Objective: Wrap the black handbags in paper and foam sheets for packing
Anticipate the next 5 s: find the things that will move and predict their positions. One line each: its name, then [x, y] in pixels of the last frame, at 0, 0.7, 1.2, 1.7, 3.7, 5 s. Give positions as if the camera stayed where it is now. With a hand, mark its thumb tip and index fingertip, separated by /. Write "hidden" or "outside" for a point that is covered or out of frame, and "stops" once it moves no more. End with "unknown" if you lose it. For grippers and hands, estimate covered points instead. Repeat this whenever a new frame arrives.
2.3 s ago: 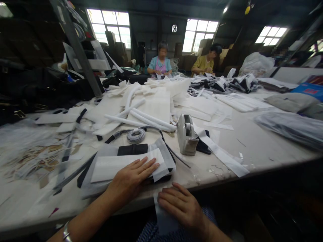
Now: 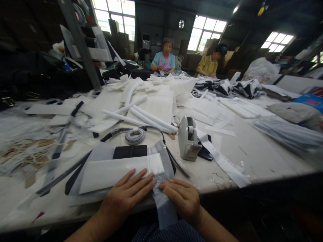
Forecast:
white paper strip: [164, 202] [157, 173] [156, 173] [156, 168] [157, 167] hidden
right hand: [169, 193]/[161, 191] [167, 174]/[160, 173] [160, 168]/[163, 173] [157, 159]/[161, 154] [202, 166]/[199, 170] unknown

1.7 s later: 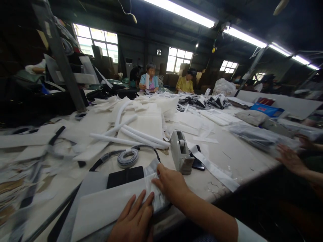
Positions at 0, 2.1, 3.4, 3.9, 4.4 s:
right hand: [155, 179]/[158, 173] [198, 178]/[196, 182] unknown

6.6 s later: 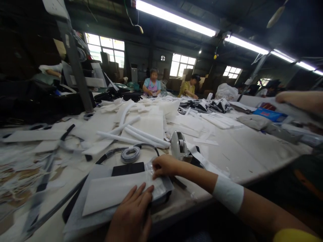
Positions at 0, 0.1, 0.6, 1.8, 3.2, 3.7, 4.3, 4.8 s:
black handbag with paper and foam wrapping: [120, 190] [120, 192] [127, 189] [132, 182] hidden hidden [126, 172] [119, 167]
white paper strip: [156, 184] [157, 185] [155, 178] [157, 171] [157, 171] [157, 171] [154, 149] [145, 138]
white paper strip: [209, 167] [209, 167] [209, 167] [209, 167] [198, 153] [201, 157] [198, 185] [149, 220]
left hand: [145, 211]/[156, 194] [144, 211]/[156, 193] [122, 215]/[136, 194] [101, 218]/[122, 194] unknown
right hand: [154, 176]/[157, 169] [155, 172]/[157, 169] [162, 201]/[150, 193] [142, 224]/[137, 208] [199, 152]/[201, 150] [199, 148]/[198, 150] [193, 178]/[190, 163] [128, 188]/[128, 166]

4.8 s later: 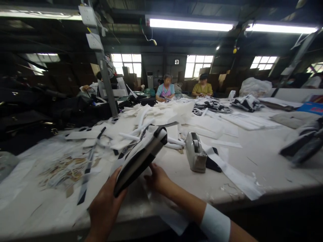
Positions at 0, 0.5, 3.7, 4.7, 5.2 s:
black handbag with paper and foam wrapping: [139, 159] [143, 158] hidden [155, 177] [156, 175]
white paper strip: [159, 136] [164, 140] hidden [179, 169] [179, 169]
white paper strip: [164, 207] [158, 217] [124, 152] [131, 194] [137, 187]
left hand: [121, 184]/[118, 168] [126, 184]/[126, 167] unknown
right hand: [146, 178]/[145, 160] [137, 187]/[132, 175] [127, 153]/[126, 156] [138, 190]/[127, 191] [139, 185]/[134, 188]

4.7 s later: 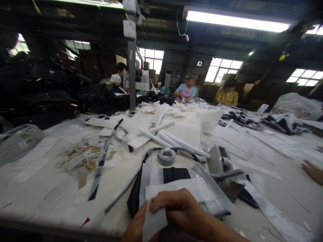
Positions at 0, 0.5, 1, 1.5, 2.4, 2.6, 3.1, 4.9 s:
black handbag with paper and foam wrapping: [177, 194] [178, 192] [175, 192] [169, 192] [180, 190] [181, 191] [181, 192] hidden
white paper strip: [154, 216] [161, 208] [164, 216] [166, 215] [160, 218] [159, 232] outside [156, 184]
left hand: [159, 220]/[163, 208] [158, 220]/[166, 208] [159, 220]/[162, 201] [157, 218]/[162, 201] [156, 218]/[167, 201] [156, 218]/[168, 202] [157, 219]/[169, 205] unknown
right hand: [162, 212]/[150, 210] [165, 208]/[159, 209] [168, 184]/[162, 186] [148, 168]/[148, 167] outside/[159, 240] outside outside [146, 167]/[150, 170]

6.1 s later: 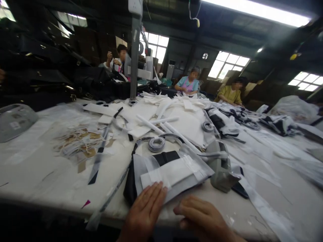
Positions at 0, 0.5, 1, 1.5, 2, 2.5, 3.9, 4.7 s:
black handbag with paper and foam wrapping: [168, 173] [173, 177] [173, 177] [174, 177] [172, 179] [169, 178] [166, 178] [165, 173]
white paper strip: [159, 176] [159, 186] outside outside outside [164, 196] [159, 195] [156, 184]
left hand: [156, 206]/[166, 191] [156, 206]/[165, 193] [156, 205]/[165, 192] [155, 211]/[165, 195] [156, 215]/[164, 197] [147, 213]/[158, 199] [146, 218]/[157, 206] [149, 207]/[155, 195]
right hand: [181, 228]/[173, 211] [165, 237]/[155, 226] [170, 237]/[162, 232] outside [181, 229]/[171, 224] [169, 191]/[160, 190] [165, 189]/[157, 188] [159, 177]/[161, 180]

